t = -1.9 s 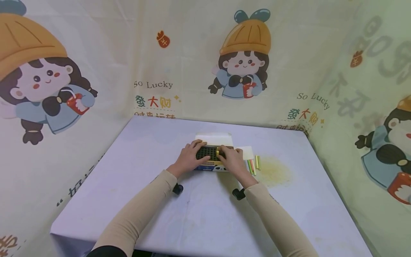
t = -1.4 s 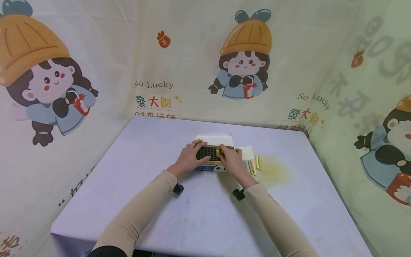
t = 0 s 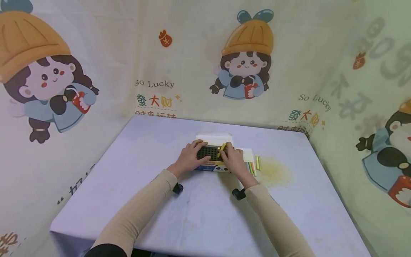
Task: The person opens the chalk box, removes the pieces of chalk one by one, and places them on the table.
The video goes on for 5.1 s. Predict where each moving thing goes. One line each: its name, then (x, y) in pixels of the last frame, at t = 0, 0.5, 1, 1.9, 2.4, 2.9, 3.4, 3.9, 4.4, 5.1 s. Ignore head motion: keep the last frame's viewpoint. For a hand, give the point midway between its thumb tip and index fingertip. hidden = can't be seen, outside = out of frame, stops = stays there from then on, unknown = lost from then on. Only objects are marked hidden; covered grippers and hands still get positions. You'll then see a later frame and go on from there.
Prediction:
yellow chalk stick: (221, 150) (225, 149) (240, 144) (261, 150) (264, 158) (261, 163) stops
right hand: (222, 150) (224, 150) (240, 144) (263, 150) (267, 159) (264, 163) (262, 158) (258, 145) (237, 141) (222, 160)

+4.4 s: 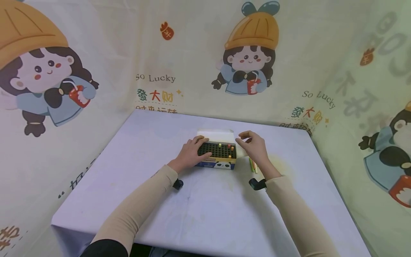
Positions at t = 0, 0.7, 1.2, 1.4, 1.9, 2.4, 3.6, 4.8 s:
right hand: (238, 138) (224, 157) (218, 158) (224, 158) (229, 159) stops

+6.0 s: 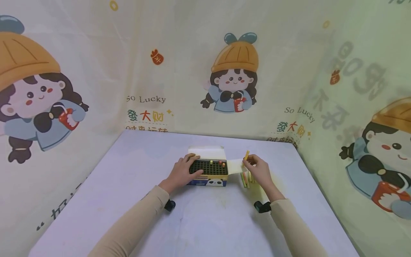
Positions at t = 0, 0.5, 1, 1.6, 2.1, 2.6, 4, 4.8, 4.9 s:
golden yellow chalk stick: (245, 158) (262, 168) (260, 175) (257, 176) stops
right hand: (245, 161) (263, 167) (262, 175) (261, 175) (257, 156) (231, 155) (222, 165) stops

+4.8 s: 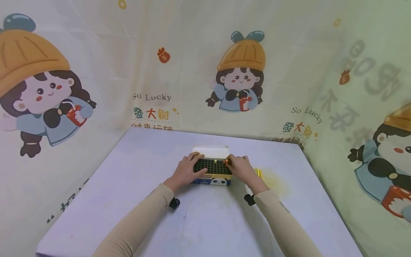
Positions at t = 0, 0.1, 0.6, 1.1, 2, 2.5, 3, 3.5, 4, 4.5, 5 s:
orange chalk stick: (227, 161) (227, 161) (227, 160) (226, 161) (229, 157) (234, 155) (252, 157) (267, 165) (277, 176) (266, 178) (264, 177)
right hand: (227, 165) (226, 165) (227, 163) (226, 166) (228, 161) (234, 157) (252, 158) (267, 168) (278, 180) (270, 182) (268, 181)

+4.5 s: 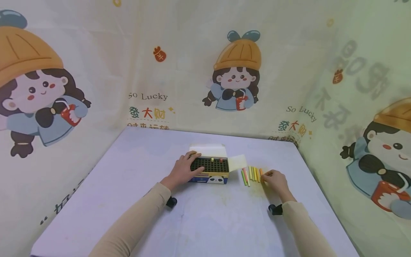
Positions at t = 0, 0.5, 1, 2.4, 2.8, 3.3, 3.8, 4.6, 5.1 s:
pale yellow chalk stick: (213, 160) (213, 160) (213, 160) (213, 159) (214, 158) (214, 157) (214, 156) (214, 154) (223, 149)
right hand: (266, 180) (264, 178) (264, 161) (212, 161) (211, 161) (213, 157) (211, 158) (213, 157) (222, 152)

